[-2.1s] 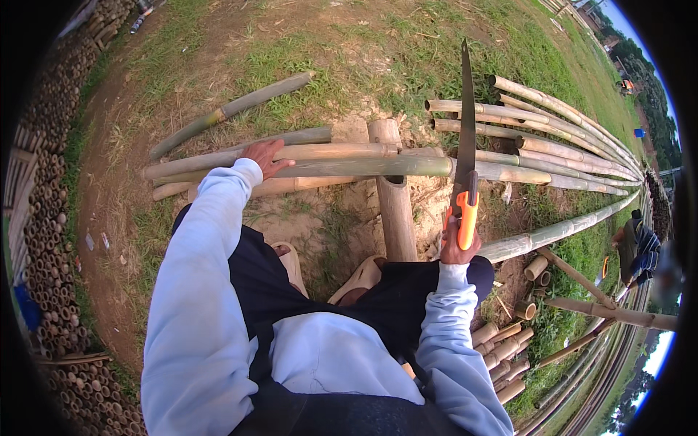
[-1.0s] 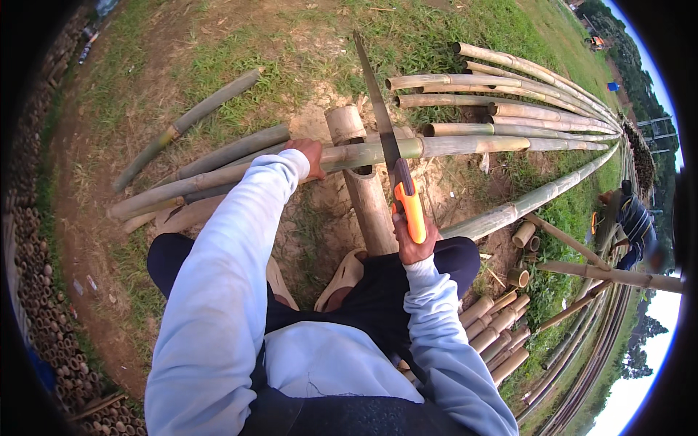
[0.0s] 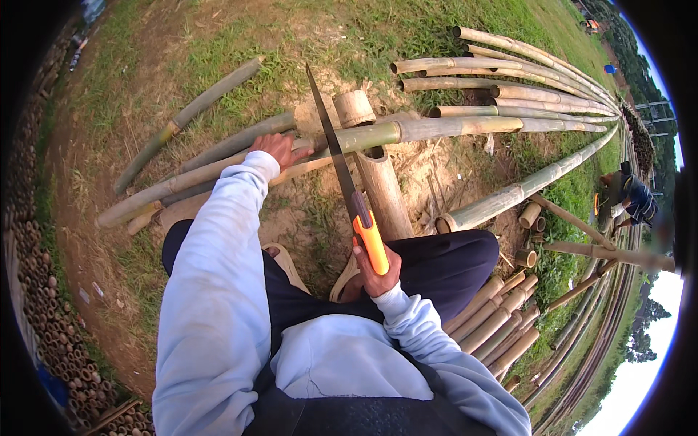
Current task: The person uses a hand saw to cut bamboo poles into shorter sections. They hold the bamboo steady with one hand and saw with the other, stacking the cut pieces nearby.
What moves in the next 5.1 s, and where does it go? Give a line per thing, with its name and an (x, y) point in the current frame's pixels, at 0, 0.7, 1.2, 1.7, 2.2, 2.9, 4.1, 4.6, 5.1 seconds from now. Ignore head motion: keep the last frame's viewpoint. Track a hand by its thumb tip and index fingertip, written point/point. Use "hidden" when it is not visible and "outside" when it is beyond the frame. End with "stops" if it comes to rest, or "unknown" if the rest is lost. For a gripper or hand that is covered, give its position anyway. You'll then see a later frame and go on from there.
hand saw with orange handle: (345, 180) (333, 151) (333, 147) (333, 139) (335, 146) (358, 222) (339, 161) (356, 214) (355, 219)
pale bamboo measuring slat: (205, 174) (204, 175) (203, 175) (207, 173) (204, 173) (205, 174) (288, 226) stops
left hand: (312, 151)/(283, 147) (312, 149)/(285, 147) (306, 138)/(287, 151) (305, 138)/(288, 149) (307, 135)/(290, 149) (305, 137)/(287, 155) (303, 140)/(292, 147) (301, 137)/(290, 149) (298, 136)/(290, 149)
right hand: (354, 247)/(358, 244) (341, 222)/(347, 229) (340, 221)/(345, 229) (338, 208)/(344, 216) (343, 221)/(346, 222) (367, 291)/(367, 283) (343, 222)/(345, 219) (368, 283)/(369, 283) (364, 288)/(365, 280)

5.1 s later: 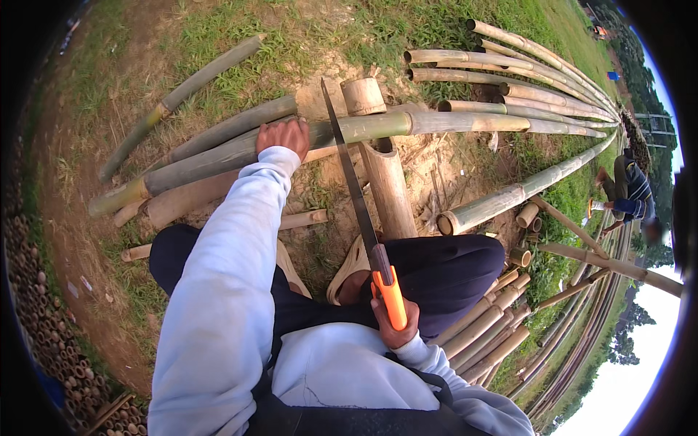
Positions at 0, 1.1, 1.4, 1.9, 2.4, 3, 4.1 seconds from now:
hand saw with orange handle: (363, 218) (362, 208) (353, 185) (352, 176) (351, 174) (363, 214) (366, 228)
right hand: (369, 291)/(371, 282) (372, 280)/(373, 274) (361, 267)/(364, 260) (362, 256)/(364, 254) (360, 250)/(362, 246) (375, 292)/(376, 282) (376, 303)/(378, 293)

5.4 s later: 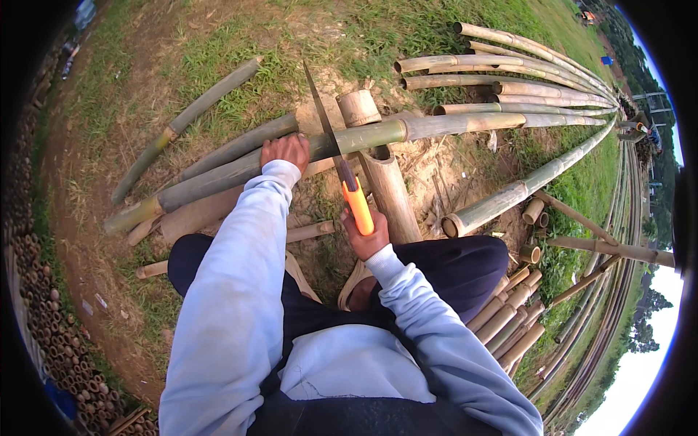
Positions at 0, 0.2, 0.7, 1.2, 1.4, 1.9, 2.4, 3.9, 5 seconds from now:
hand saw with orange handle: (337, 156) (350, 208) (347, 198) (343, 190) (355, 221) (358, 227) (361, 234) (353, 218) (335, 180)
left hand: (298, 138)/(291, 151) (295, 143)/(288, 156) (295, 145)/(287, 158) (294, 141)/(286, 155) (293, 143)/(286, 157) (294, 142)/(286, 156) (293, 143)/(285, 158) (293, 142)/(286, 156) (284, 143)/(278, 157)
right hand: (348, 225)/(354, 230) (367, 279)/(370, 275) (362, 268)/(365, 264) (357, 257)/(360, 255) (373, 291)/(374, 280) (376, 298)/(377, 288) (379, 305)/(380, 296) (364, 285)/(369, 282) (347, 243)/(353, 246)

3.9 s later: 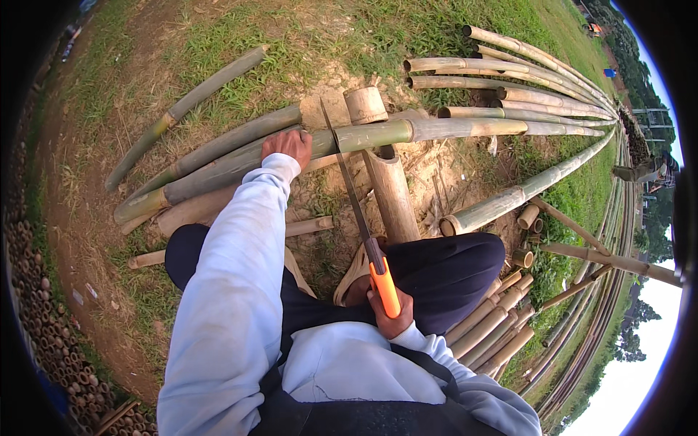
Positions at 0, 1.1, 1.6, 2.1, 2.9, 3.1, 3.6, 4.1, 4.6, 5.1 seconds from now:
hand saw with orange handle: (360, 216) (344, 174) (367, 174) (458, 145) (499, 145) (492, 140) (490, 137) (465, 133) (424, 117) (418, 117)
long green bamboo pole: (438, 129) (446, 125) (446, 125) (446, 125) (458, 127) (465, 126) (433, 127) (394, 133) (388, 128) (388, 128)
pale bamboo measuring slat: (296, 228) (296, 228) (296, 228) (296, 228) (296, 228) (296, 228) (296, 228) (296, 228) (296, 228) (174, 253)
short green bamboo section: (218, 175) (218, 174) (194, 160) (194, 128) stops
left hand: (303, 131)/(293, 145) (294, 132)/(285, 146) (267, 93)/(261, 104) (351, 97)/(340, 86) (349, 158)/(337, 121) (344, 156)/(333, 128) (267, 168)/(258, 144) (135, 224)/(125, 196) (223, 242)/(220, 228) (221, 221)/(219, 203)
right hand: (367, 284)/(371, 281) (352, 240)/(357, 243) (377, 262)/(381, 260) (445, 228)/(447, 219) (480, 195)/(478, 198) (472, 195)/(473, 193) (469, 192)/(468, 198) (456, 194)/(456, 189) (435, 200)/(433, 186) (434, 198)/(431, 191)

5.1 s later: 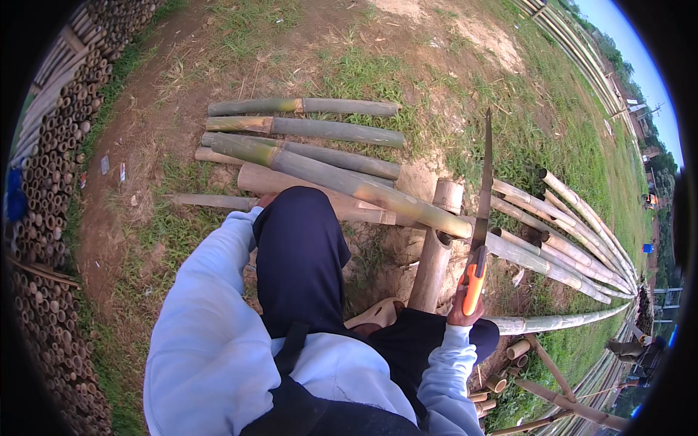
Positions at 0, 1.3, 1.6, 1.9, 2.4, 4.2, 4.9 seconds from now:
hand saw with orange handle: (482, 221) (504, 242) (482, 239) (480, 239) (481, 235) (420, 266) (431, 232)
long green bamboo pole: (449, 223) (449, 223) (449, 223) (477, 237) (476, 233) (468, 238) (470, 238)
pale bamboo measuring slat: (242, 203) (331, 159) (350, 168) (351, 177) (337, 171) (331, 174) (345, 170)
left hand: (284, 211)/(293, 197) (387, 192)/(378, 169) (379, 188)/(373, 166) (371, 195)/(366, 173) (395, 219)/(399, 187) (401, 197)/(374, 194) (405, 190)/(378, 193)
right hand: (464, 285)/(464, 280) (475, 292)/(470, 298) (461, 293)/(460, 291) (457, 295)/(458, 292) (455, 290)/(458, 288) (397, 323)/(397, 326) (405, 291)/(405, 296)

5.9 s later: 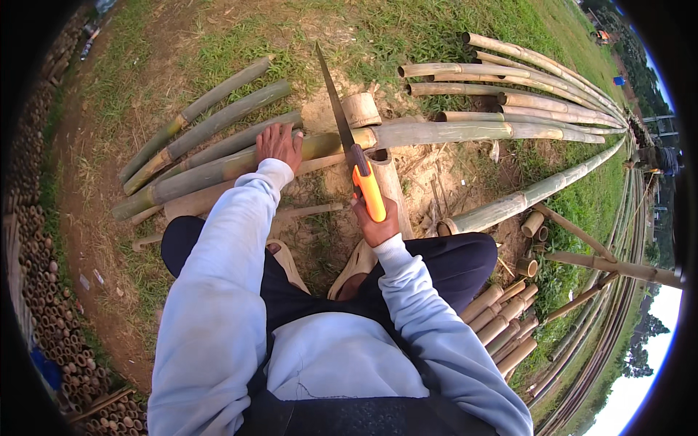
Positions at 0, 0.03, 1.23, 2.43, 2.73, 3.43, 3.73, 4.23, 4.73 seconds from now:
hand saw with orange handle: (348, 142) (346, 143) (357, 174) (349, 140) (371, 222) (362, 202) (352, 171) (347, 148) (339, 133)
left hand: (300, 137)/(288, 132) (300, 136)/(288, 132) (304, 132)/(291, 146) (305, 127)/(292, 141) (300, 132)/(287, 148) (300, 132)/(288, 145) (300, 122)/(286, 135) stops
right hand: (351, 203)/(356, 204) (351, 204)/(355, 205) (366, 248)/(367, 243) (352, 204)/(358, 210) (385, 308)/(386, 303) (376, 276)/(377, 271) (356, 238)/(361, 241) (353, 209)/(358, 211) (339, 195)/(346, 198)

